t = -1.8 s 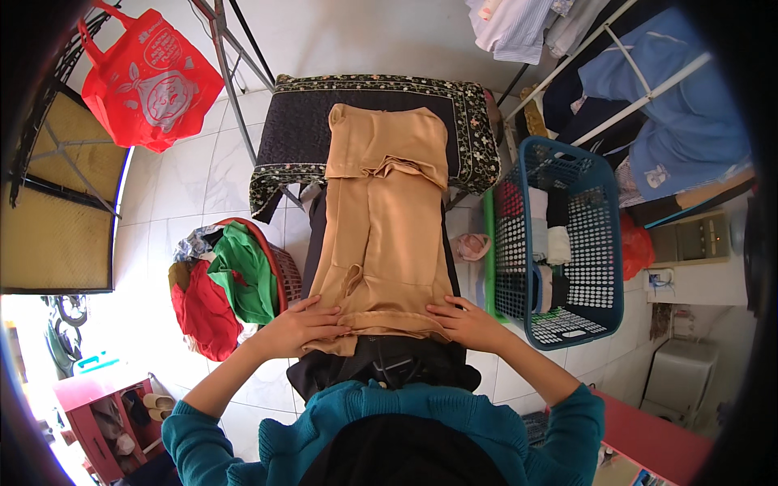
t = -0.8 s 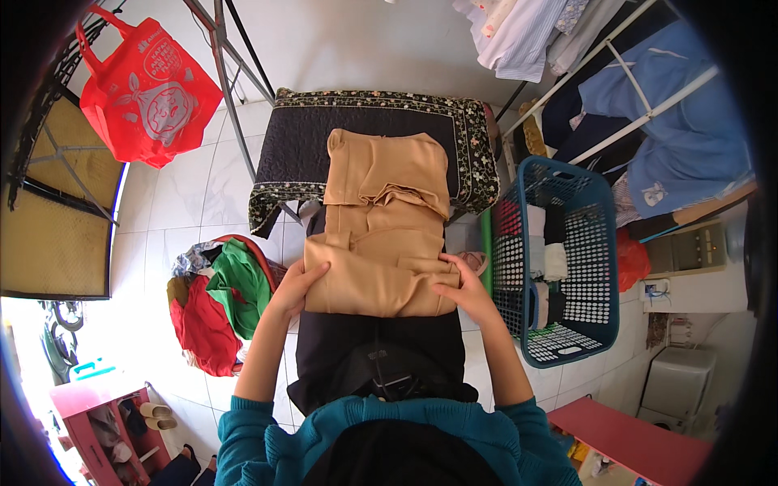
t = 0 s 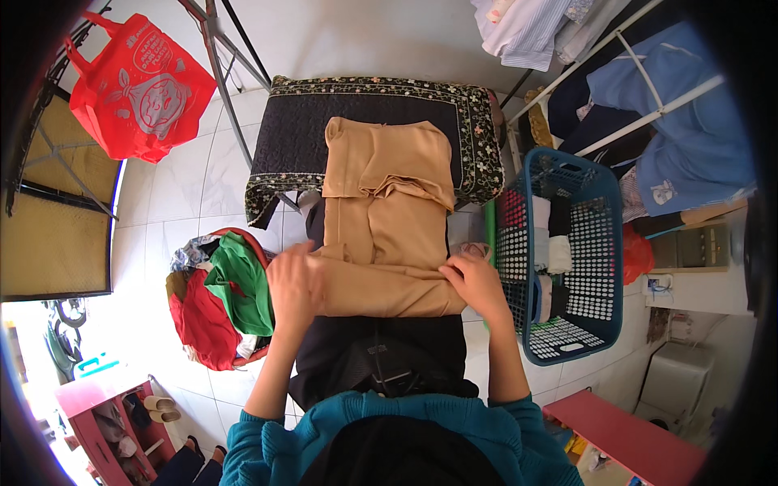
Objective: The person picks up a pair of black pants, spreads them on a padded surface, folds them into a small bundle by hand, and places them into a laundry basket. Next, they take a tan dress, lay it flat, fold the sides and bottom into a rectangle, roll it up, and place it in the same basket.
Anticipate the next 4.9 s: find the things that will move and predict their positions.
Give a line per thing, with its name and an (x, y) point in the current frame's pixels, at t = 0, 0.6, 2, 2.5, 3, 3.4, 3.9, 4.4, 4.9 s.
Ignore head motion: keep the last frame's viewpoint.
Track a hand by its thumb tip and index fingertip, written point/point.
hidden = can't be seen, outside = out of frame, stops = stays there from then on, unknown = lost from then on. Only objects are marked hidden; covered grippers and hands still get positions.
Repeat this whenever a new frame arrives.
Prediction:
tan dress: (385, 221) (386, 214) (382, 223) (382, 221) (384, 220) (386, 220) (375, 287) (371, 242) (379, 249)
left hand: (321, 268)/(307, 245) (366, 296)/(368, 270) (328, 211)/(328, 206) (330, 222)/(323, 214) (318, 264)/(334, 227) (322, 271)/(336, 247) (310, 345)/(320, 328) (302, 226)/(312, 218) (328, 237)/(314, 227)
right hand: (439, 273)/(447, 272) (410, 278)/(414, 263) (444, 232)/(441, 221) (428, 230)/(432, 224) (453, 277)/(428, 241) (446, 276)/(425, 245) (453, 334)/(432, 313) (431, 232)/(437, 220) (426, 231)/(439, 222)

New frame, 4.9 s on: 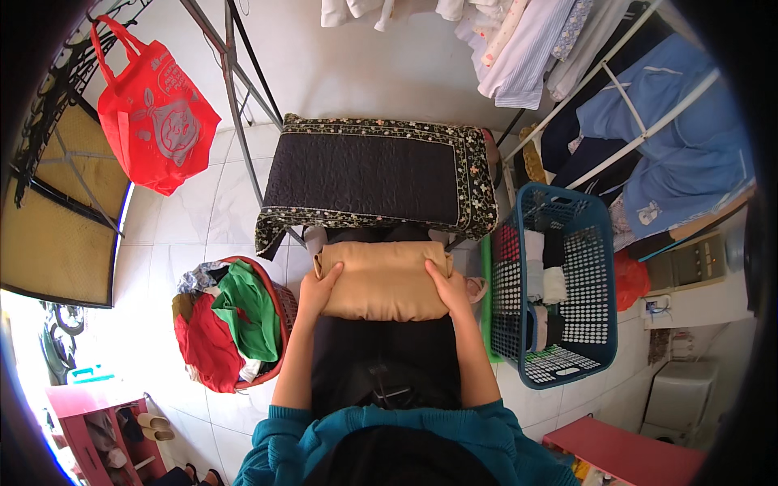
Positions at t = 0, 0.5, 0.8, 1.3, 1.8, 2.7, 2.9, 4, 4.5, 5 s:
tan dress: (383, 281) (385, 284) (390, 282) (382, 268) (409, 278) (434, 243) (438, 265) (414, 295) (422, 263) (418, 311)
left hand: (336, 268)/(323, 259) (381, 267)/(375, 239) (384, 295)/(385, 257) (384, 300)/(405, 274) (396, 287)/(384, 249) (430, 245)/(382, 172) (433, 267)/(403, 195) (398, 270)/(380, 229) (411, 269)/(398, 228) (379, 351)/(396, 334)
right hand: (426, 265)/(438, 257) (397, 268)/(401, 241) (406, 266)/(420, 239) (420, 254)/(422, 237) (479, 248)/(431, 254) (437, 273)/(442, 231) (439, 276)/(445, 233) (436, 267)/(431, 254) (436, 267)/(440, 242) (429, 357)/(421, 339)

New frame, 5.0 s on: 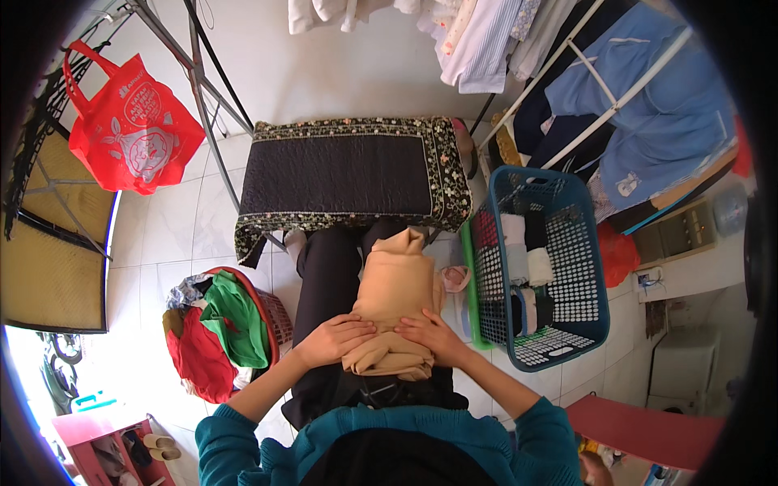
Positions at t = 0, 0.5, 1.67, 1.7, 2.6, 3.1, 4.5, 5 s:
tan dress: (395, 304) (404, 266) (406, 298) (403, 300) (527, 306) (493, 316) (501, 321) (494, 312)
left hand: (361, 348)/(375, 329) (378, 257)/(370, 272) (393, 297)/(381, 240) (392, 296)/(381, 239) (414, 318)/(424, 279) (417, 314)/(426, 280) unknown
right hand: (413, 350)/(402, 332) (435, 264)/(433, 258) (420, 255)/(396, 257) (416, 262)/(394, 260) (538, 293)/(539, 287) (512, 299)/(519, 303) (506, 304)/(502, 313) (503, 300)/(514, 306)

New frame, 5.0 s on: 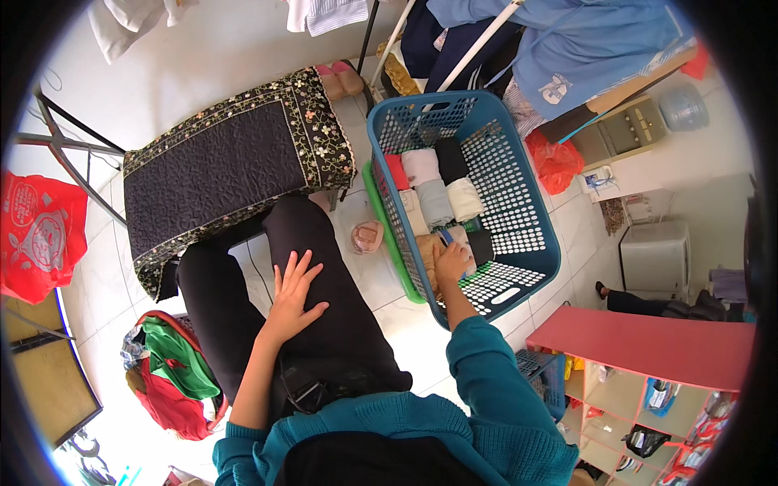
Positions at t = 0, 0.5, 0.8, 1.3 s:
tan dress: (429, 260) (436, 248) (445, 267) (449, 256)
right hand: (435, 246)/(451, 248) (423, 246)/(443, 241) (439, 248)/(448, 244) (457, 242)/(468, 240)

